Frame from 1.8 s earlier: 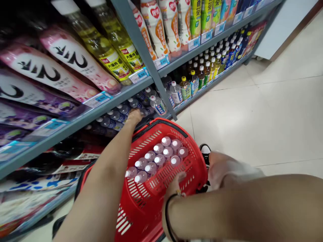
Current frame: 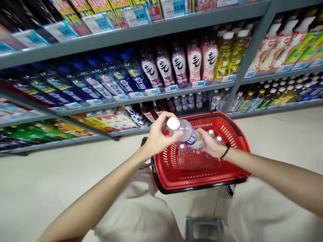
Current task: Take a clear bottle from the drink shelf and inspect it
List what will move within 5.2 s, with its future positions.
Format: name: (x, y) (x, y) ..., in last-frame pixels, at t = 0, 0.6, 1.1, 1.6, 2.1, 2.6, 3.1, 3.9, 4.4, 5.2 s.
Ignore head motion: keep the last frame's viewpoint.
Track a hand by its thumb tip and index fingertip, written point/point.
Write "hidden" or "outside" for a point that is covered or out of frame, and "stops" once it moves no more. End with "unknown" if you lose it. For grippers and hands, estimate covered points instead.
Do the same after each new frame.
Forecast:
clear bottle with white cap and blue-white label: (187, 133) (194, 141) (191, 139) (190, 141) (188, 141) (187, 140) (187, 140) (185, 140) (184, 138) (183, 132)
left hand: (184, 132)/(176, 120) (198, 155)/(194, 132) (196, 150)/(194, 128) (196, 152)/(195, 130) (193, 150)/(192, 130) (193, 149)/(191, 130) (192, 149)/(190, 130) (189, 146)/(187, 129) (186, 141)/(184, 128) (181, 127)/(177, 122)

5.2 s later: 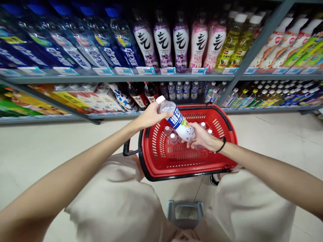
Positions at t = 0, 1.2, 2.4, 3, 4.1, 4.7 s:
clear bottle with white cap and blue-white label: (177, 120) (173, 113) (171, 112) (171, 111) (173, 111) (179, 121)
left hand: (177, 114)/(172, 109) (168, 100)/(163, 105) (168, 98)/(165, 100) (167, 96)/(162, 100) (170, 98)/(165, 98) (186, 124)/(181, 106)
right hand: (188, 124)/(179, 135) (181, 137)/(191, 125) (179, 136)/(185, 125) (180, 133)/(187, 123) (181, 133)/(195, 122) (179, 143)/(189, 129)

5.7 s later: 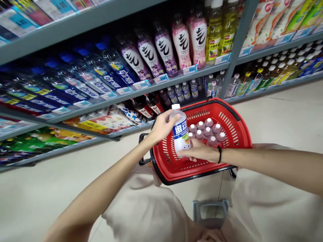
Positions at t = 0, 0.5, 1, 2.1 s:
clear bottle with white cap and blue-white label: (180, 132) (174, 124) (173, 119) (172, 114)
left hand: (181, 114)/(181, 115) (164, 105)/(164, 113) (158, 102)/(159, 111) (153, 101)/(156, 112)
right hand: (176, 154)/(180, 150) (177, 148)/(181, 139) (184, 134)/(187, 123) (184, 120)/(191, 115)

